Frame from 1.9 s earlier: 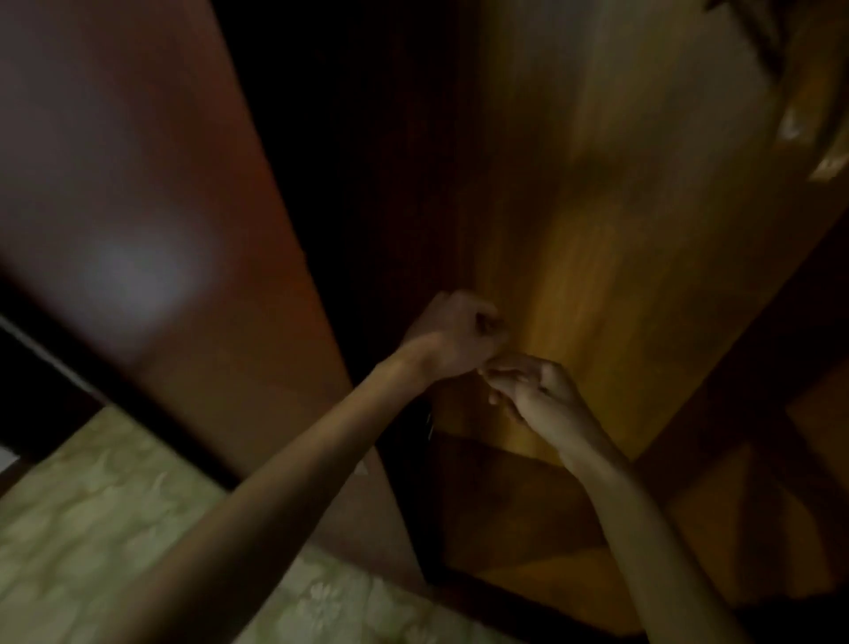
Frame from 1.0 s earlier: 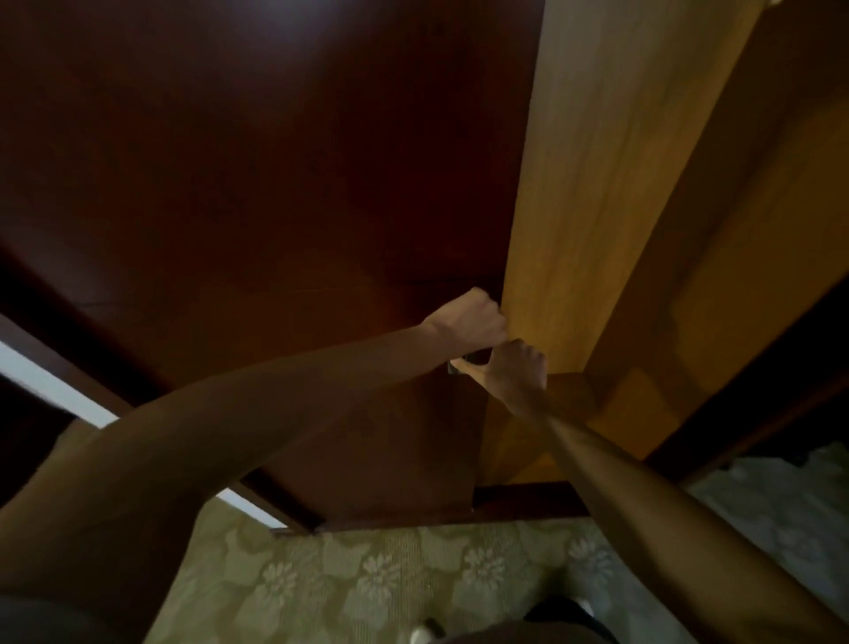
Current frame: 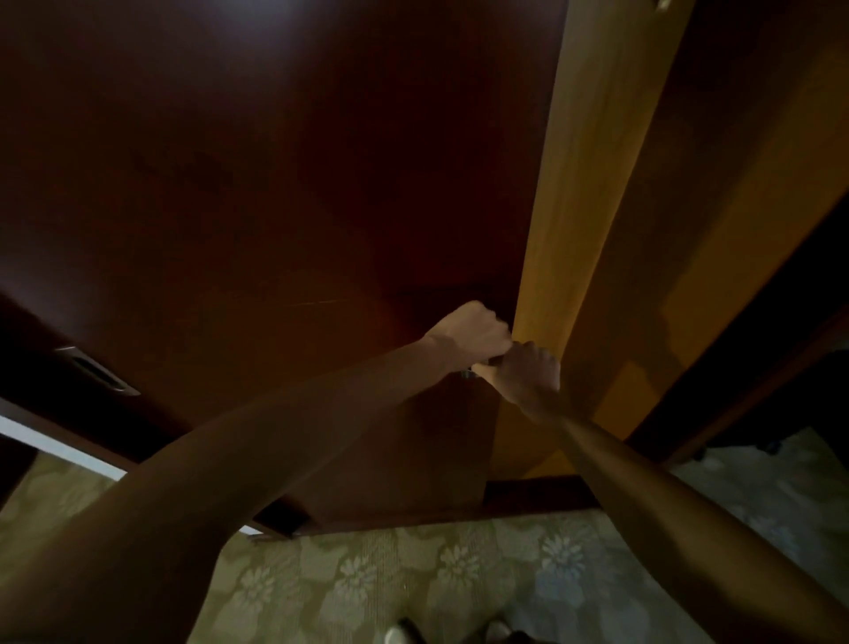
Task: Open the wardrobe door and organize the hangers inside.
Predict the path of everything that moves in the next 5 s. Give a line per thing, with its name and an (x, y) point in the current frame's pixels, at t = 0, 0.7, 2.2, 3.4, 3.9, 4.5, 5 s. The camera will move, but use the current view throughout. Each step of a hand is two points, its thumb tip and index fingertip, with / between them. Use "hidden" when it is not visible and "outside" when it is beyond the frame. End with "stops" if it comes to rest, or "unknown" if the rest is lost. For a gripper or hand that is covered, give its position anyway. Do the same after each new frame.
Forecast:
dark red sliding wardrobe door (outer panel): (332, 252) (423, 286) stops
dark red sliding wardrobe door (inner panel): (86, 352) (86, 352) outside (92, 285) (178, 258) (293, 260) (366, 262)
left hand: (477, 340)/(475, 340) (316, 355)/(306, 357) (97, 374)/(98, 378) (161, 360)/(152, 358) (225, 352)/(218, 354) (309, 344)/(304, 347) (372, 363)/(363, 345)
right hand: (475, 361)/(507, 375) (378, 394)/(410, 416) (137, 373)/(150, 399) (194, 363)/(215, 392) (253, 356)/(277, 381) (325, 350)/(361, 378) (372, 345)/(414, 376)

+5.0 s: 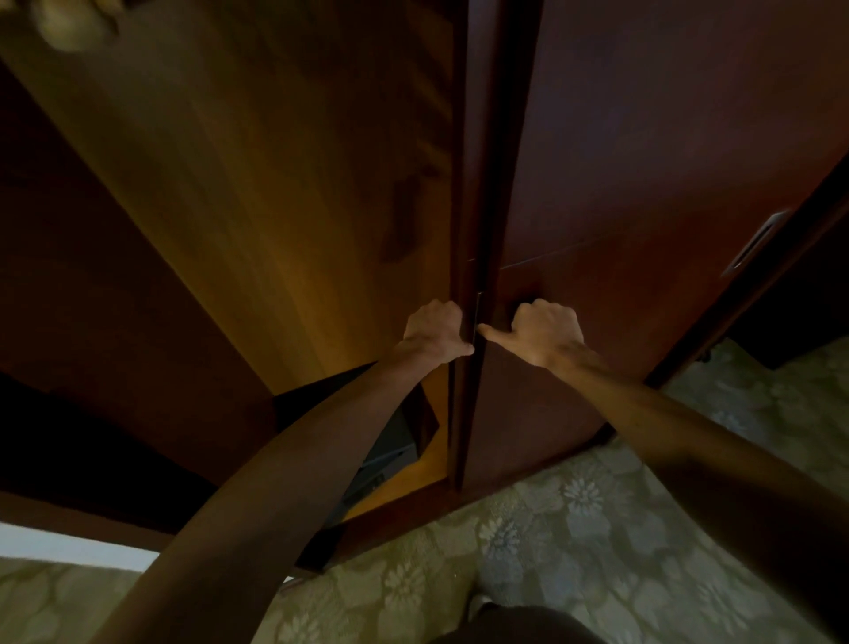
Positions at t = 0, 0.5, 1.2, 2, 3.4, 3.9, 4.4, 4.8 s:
dark red sliding wardrobe door (inner panel): (470, 239) (483, 234) (505, 231) outside outside hidden hidden hidden
red satin padded hanger: hidden hidden hidden outside (305, 59) (289, 289) (338, 324) (344, 238)
red satin padded hanger: hidden hidden hidden outside (352, 84) (316, 291) (328, 347) (328, 285)
left hand: (473, 345)/(454, 330) (500, 333)/(467, 321) (509, 339)/(488, 319) outside (364, 45)/(356, 80) (319, 301)/(321, 297) (265, 344)/(274, 312) (351, 261)/(360, 266)
right hand: (478, 325)/(530, 345) (493, 319)/(542, 338) (496, 319)/(533, 343) outside (317, 114)/(355, 56) (372, 269)/(357, 203) (359, 341)/(373, 322) (322, 253)/(322, 249)

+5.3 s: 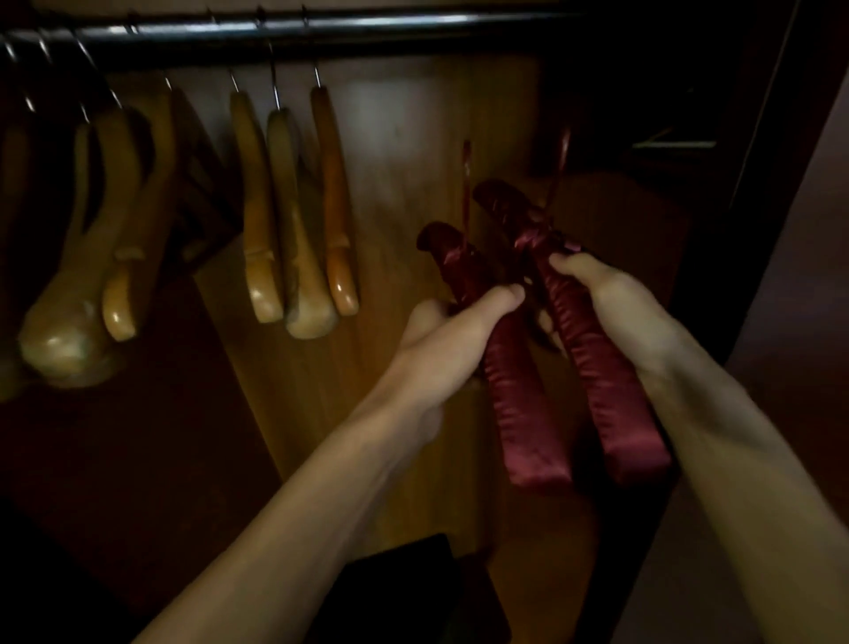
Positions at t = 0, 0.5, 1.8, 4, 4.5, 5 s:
red satin padded hanger: (564, 292) (497, 121) (517, 62) stops
red satin padded hanger: (494, 325) (390, 131) (442, 93) stops
reddish-brown wooden hanger: (334, 199) (334, 199) (330, 186) (418, 511) (467, 482) (461, 552)
wide pale wooden hanger: (297, 219) (297, 219) (305, 236) (410, 473) (449, 434) (510, 545)
left hand: (529, 291)/(508, 314) (416, 87)/(411, 115) (290, 164)/(283, 164) (428, 529)/(440, 506) (390, 490)/(376, 455) (480, 544)/(462, 522)
right hand: (542, 254)/(522, 310) (460, 99)/(460, 124) (296, 143)/(329, 146) unknown

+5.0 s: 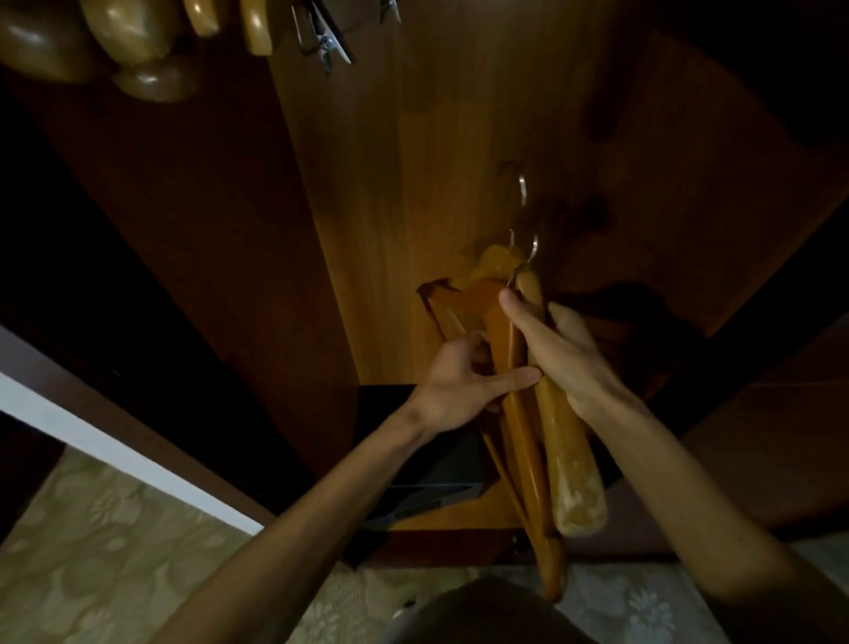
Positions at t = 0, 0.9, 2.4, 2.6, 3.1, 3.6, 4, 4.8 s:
reddish-brown wooden hanger: (511, 372) (460, 17) outside outside stops
wide pale wooden hanger: (554, 385) (538, 54) outside outside stops
wooden hanger with metal clips: (259, 27) (259, 27) (259, 27) (259, 27) outside outside outside (437, 272)
honey-colored wooden hanger: (206, 19) (206, 19) (206, 19) (206, 19) outside outside outside (414, 246)
left hand: (529, 373)/(513, 353) outside outside outside outside outside outside (425, 307)/(428, 275)
right hand: (501, 303)/(512, 304) outside outside outside outside outside outside (464, 290)/(472, 219)

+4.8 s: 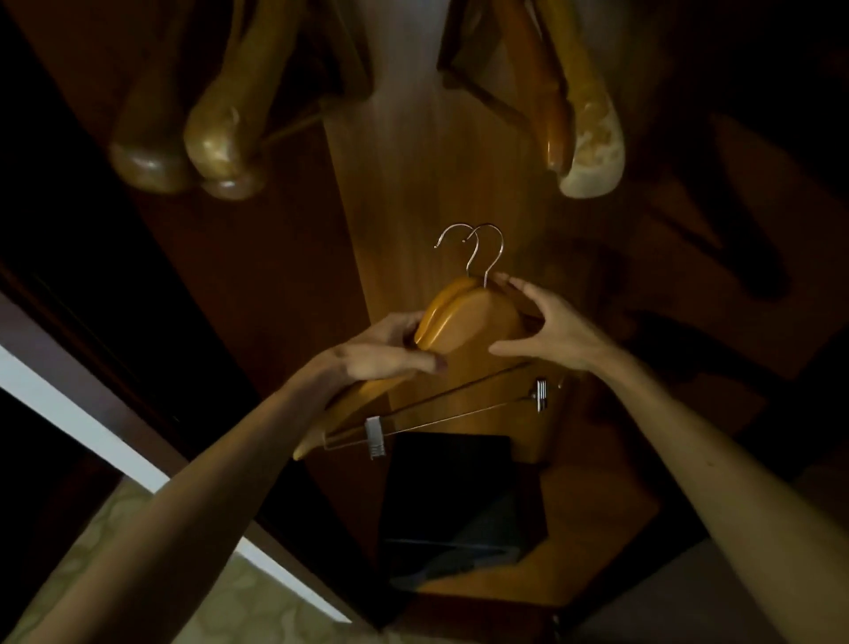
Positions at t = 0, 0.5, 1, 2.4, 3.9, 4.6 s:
wooden hanger with metal clips: (464, 332) (498, 354) (472, 378) outside (337, 0) (390, 141)
honey-colored wooden hanger: (442, 308) (494, 319) (496, 344) (457, 10) (454, 96) (454, 96)
left hand: (450, 367)/(455, 335) (438, 358)/(423, 316) (465, 345)/(481, 361) outside (361, 48)/(319, 4) (777, 454)/(751, 431)
right hand: (489, 351)/(499, 283) (487, 383)/(509, 385) (467, 358)/(466, 363) outside (433, 176)/(466, 127) (677, 486)/(669, 494)

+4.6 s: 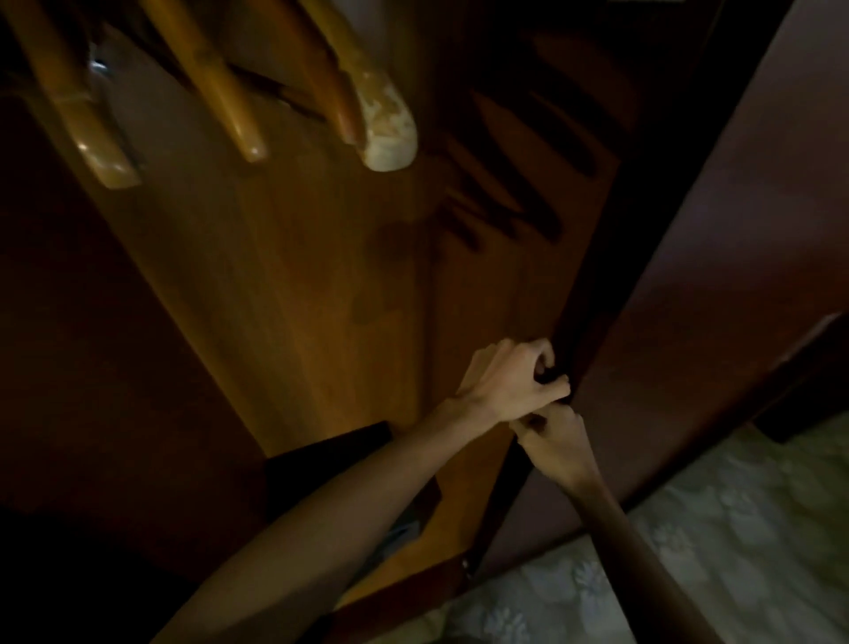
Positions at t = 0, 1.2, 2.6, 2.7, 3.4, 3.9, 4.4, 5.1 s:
dark red sliding wardrobe door (inner panel): (590, 292) (576, 299) (493, 305) (477, 318) (381, 372) (330, 403) (294, 413) (288, 424)
left hand: (567, 371)/(549, 358) (543, 362)/(520, 345) (367, 441)/(336, 450) (346, 448)/(315, 458) (211, 497)/(188, 513) (125, 527)/(101, 563) (84, 553)/(82, 557) (86, 566)/(79, 553)
right hand: (512, 421)/(507, 430) (532, 433)/(523, 421) (394, 482)/(405, 477) (373, 491)/(386, 484) (250, 548)/(277, 530) (179, 587)/(217, 558) (135, 605)/(161, 582) (120, 605)/(135, 606)

